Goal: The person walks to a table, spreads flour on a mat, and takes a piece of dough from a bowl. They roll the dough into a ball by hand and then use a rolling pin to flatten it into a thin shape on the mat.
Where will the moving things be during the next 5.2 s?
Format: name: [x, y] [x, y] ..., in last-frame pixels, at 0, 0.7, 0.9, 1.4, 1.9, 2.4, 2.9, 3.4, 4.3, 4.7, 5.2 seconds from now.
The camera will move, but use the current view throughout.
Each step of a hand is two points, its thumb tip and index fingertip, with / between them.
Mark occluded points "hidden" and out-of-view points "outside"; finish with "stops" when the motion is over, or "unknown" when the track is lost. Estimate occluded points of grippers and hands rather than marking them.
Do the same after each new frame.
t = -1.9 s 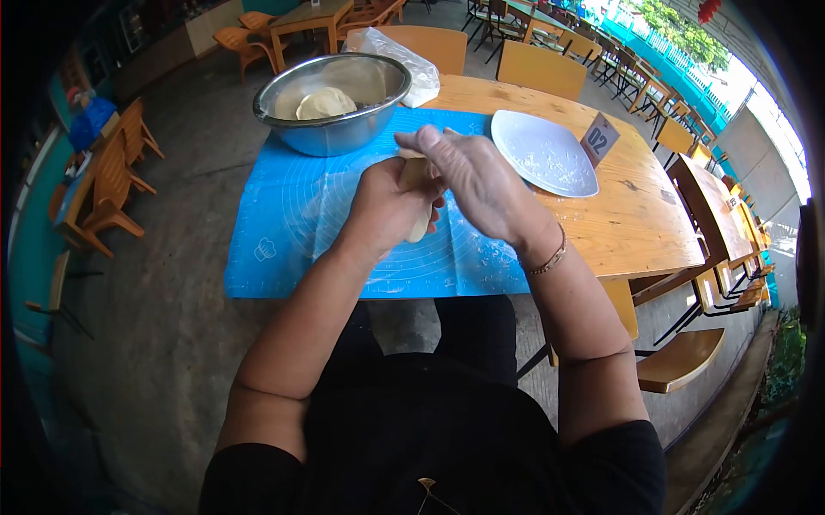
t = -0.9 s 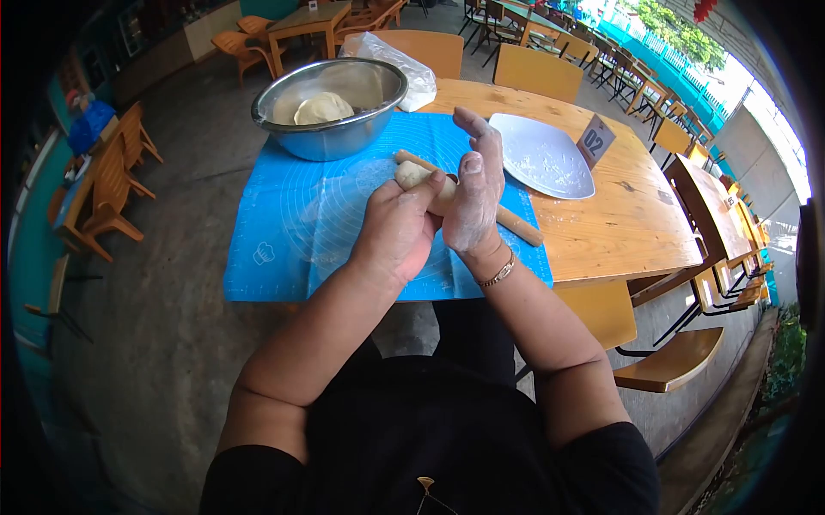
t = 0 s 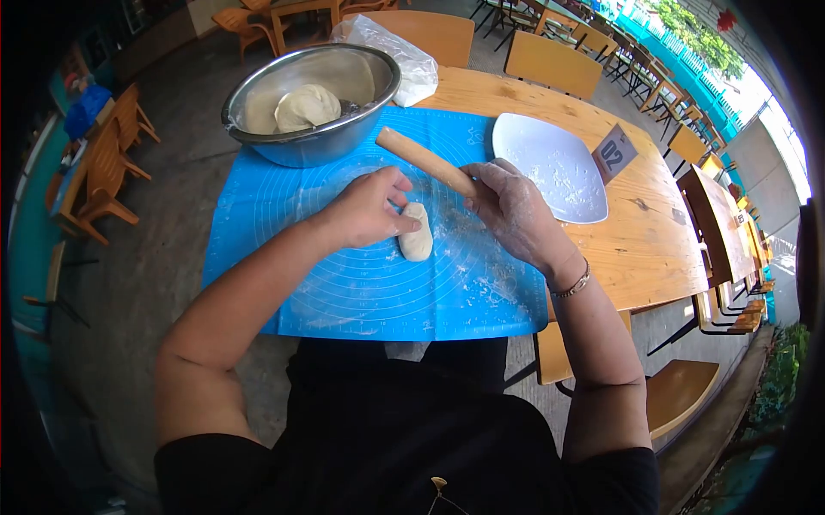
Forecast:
wooden rolling pin: [454, 178] [436, 229] [436, 230] [427, 237] [421, 253] [418, 267] [416, 279] [417, 282] [406, 239] [401, 224] [399, 207]
left hand: [414, 218]/[410, 197] [410, 215]/[406, 180] [415, 216]/[402, 177] unknown
right hand: [473, 197]/[465, 172] [437, 234]/[415, 214] [443, 209]/[441, 202] [427, 216]/[463, 177] [429, 254]/[465, 199] unknown

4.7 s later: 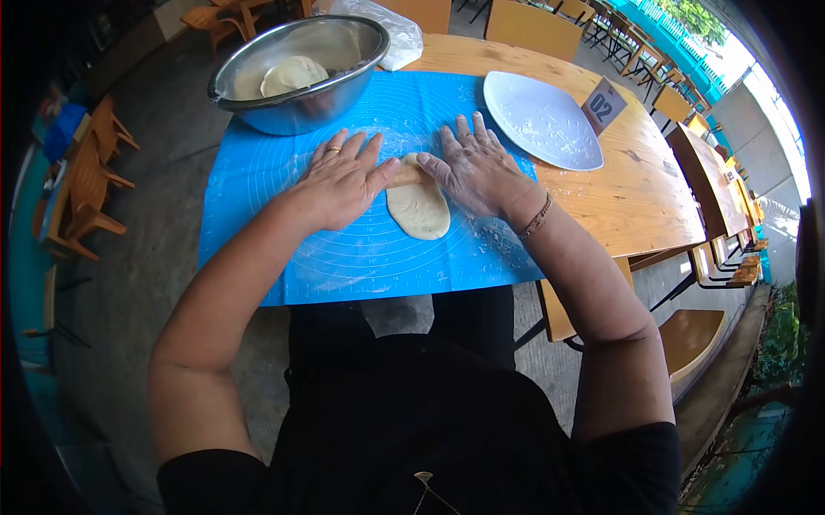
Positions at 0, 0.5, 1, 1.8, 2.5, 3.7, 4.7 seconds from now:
wooden rolling pin: [405, 175] [399, 162] [401, 148] [411, 132] [418, 174] [393, 205] [384, 251]
left hand: [395, 163]/[370, 132] [380, 135]/[360, 127] [384, 115]/[367, 120] [362, 135]/[368, 123] [439, 124]/[421, 117] [410, 206]/[402, 157] [358, 290]/[373, 233]
right hand: [421, 154]/[451, 121] [410, 128]/[430, 104] [410, 114]/[429, 103] [469, 144]/[461, 127] [449, 127]/[459, 139] [426, 197]/[448, 159] [435, 276]/[431, 230]

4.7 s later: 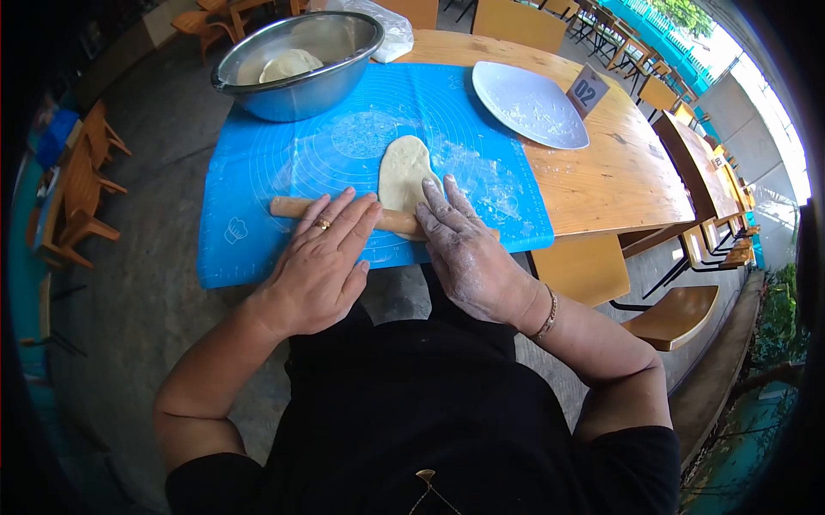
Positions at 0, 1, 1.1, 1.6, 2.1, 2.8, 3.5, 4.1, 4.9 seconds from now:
wooden rolling pin: [385, 219] [400, 174] [404, 176] [415, 191] [427, 197] [425, 214] [417, 195] [384, 180] [365, 166]
left hand: [361, 258]/[375, 201] [402, 209]/[384, 155] [413, 219]/[389, 158] [433, 252]/[422, 180] [437, 269]/[442, 202] [433, 282]/[456, 236] [370, 208]/[388, 181] [376, 186]/[339, 144] [342, 151]/[319, 139]
right hand: [434, 243]/[429, 199] [445, 153]/[419, 130] [453, 162]/[426, 135] [480, 191]/[459, 157] [500, 196]/[479, 160] [507, 211]/[485, 178] [486, 191]/[464, 169] [417, 148]/[420, 119] [384, 121]/[395, 99]

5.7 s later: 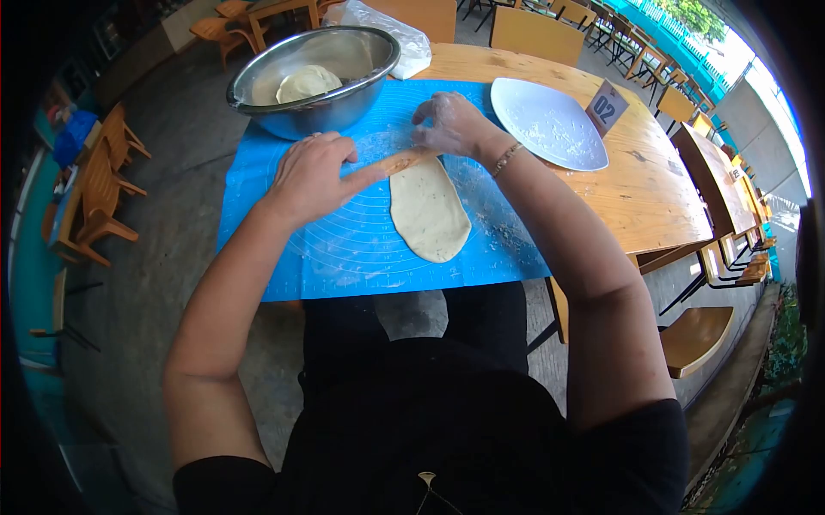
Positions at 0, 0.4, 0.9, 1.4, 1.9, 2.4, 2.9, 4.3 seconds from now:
wooden rolling pin: [382, 169] [416, 171] [449, 212] [460, 208] [478, 200] [442, 176] [433, 184] [409, 165]
left hand: [358, 159]/[342, 158] [368, 176]/[372, 157] [436, 198]/[448, 167] [479, 178]/[463, 144] [510, 166]/[490, 128] [443, 141]/[436, 127] unknown
right hand: [420, 124]/[423, 124] [486, 189]/[481, 172] [490, 265]/[501, 226] [500, 250]/[511, 223] [508, 232]/[518, 215] [503, 193]/[496, 170] [482, 191]/[479, 169] [431, 128]/[442, 121]

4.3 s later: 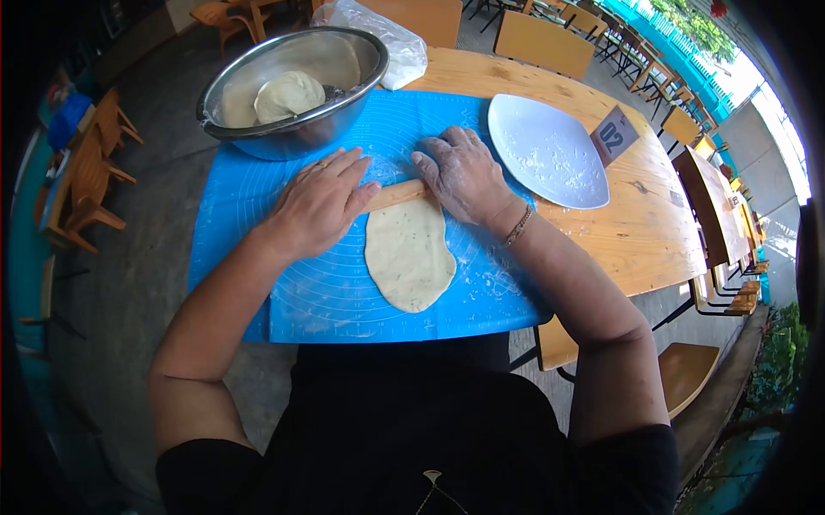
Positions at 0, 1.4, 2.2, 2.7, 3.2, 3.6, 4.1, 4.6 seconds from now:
small piece of pale dough: [409, 248] [409, 248] [409, 248] [410, 254] [408, 254] [437, 268] [428, 228] [400, 234]
wooden rolling pin: [388, 197] [416, 256] [398, 293] [443, 251] [547, 223] [507, 246] [524, 216] [467, 178]
left hand: [370, 187]/[361, 156] [405, 194]/[371, 146] [395, 282]/[385, 216] [411, 184]/[407, 166] [424, 207]/[418, 188] [469, 240]/[457, 221] [406, 166]/[398, 152] [322, 196]/[309, 178]
right hand: [416, 157]/[431, 146] [430, 182]/[450, 142] [425, 286]/[440, 225] [483, 286]/[492, 264] [536, 269]/[540, 256] [469, 292]/[477, 262] [481, 239]/[488, 233] [478, 207]/[479, 183]

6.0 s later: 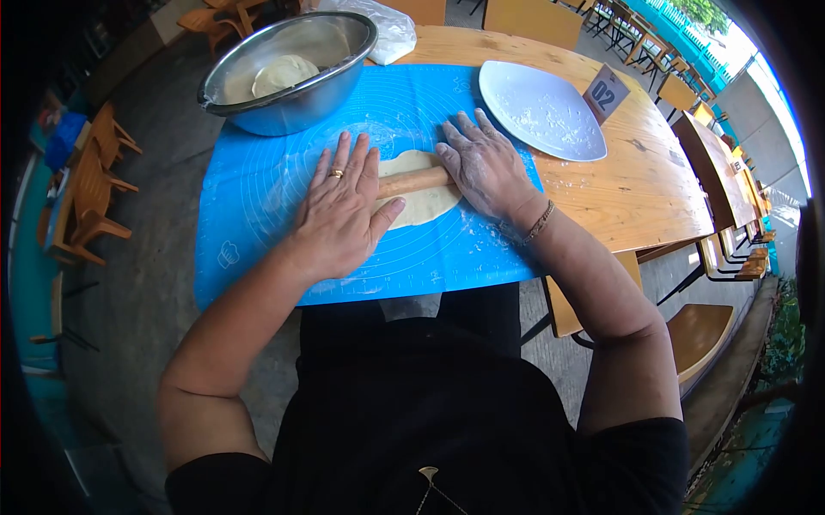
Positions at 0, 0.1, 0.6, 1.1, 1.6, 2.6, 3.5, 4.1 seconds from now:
wooden rolling pin: [404, 183] [404, 188] [404, 210] [403, 230] [406, 250] [389, 182] [382, 218] [380, 249]
left hand: [395, 199]/[369, 144] [399, 213]/[370, 155] [397, 264]/[382, 194] [369, 281]/[384, 217] [367, 281]/[380, 246] [347, 162]/[347, 152] [368, 224]/[351, 174] [361, 296]/[360, 231]
right hand: [441, 146]/[449, 121] [444, 156]/[455, 127] [456, 209]/[478, 155] [467, 253]/[485, 182] [497, 263]/[487, 221] [428, 130]/[437, 124] [427, 194]/[453, 147] [442, 252]/[463, 189]

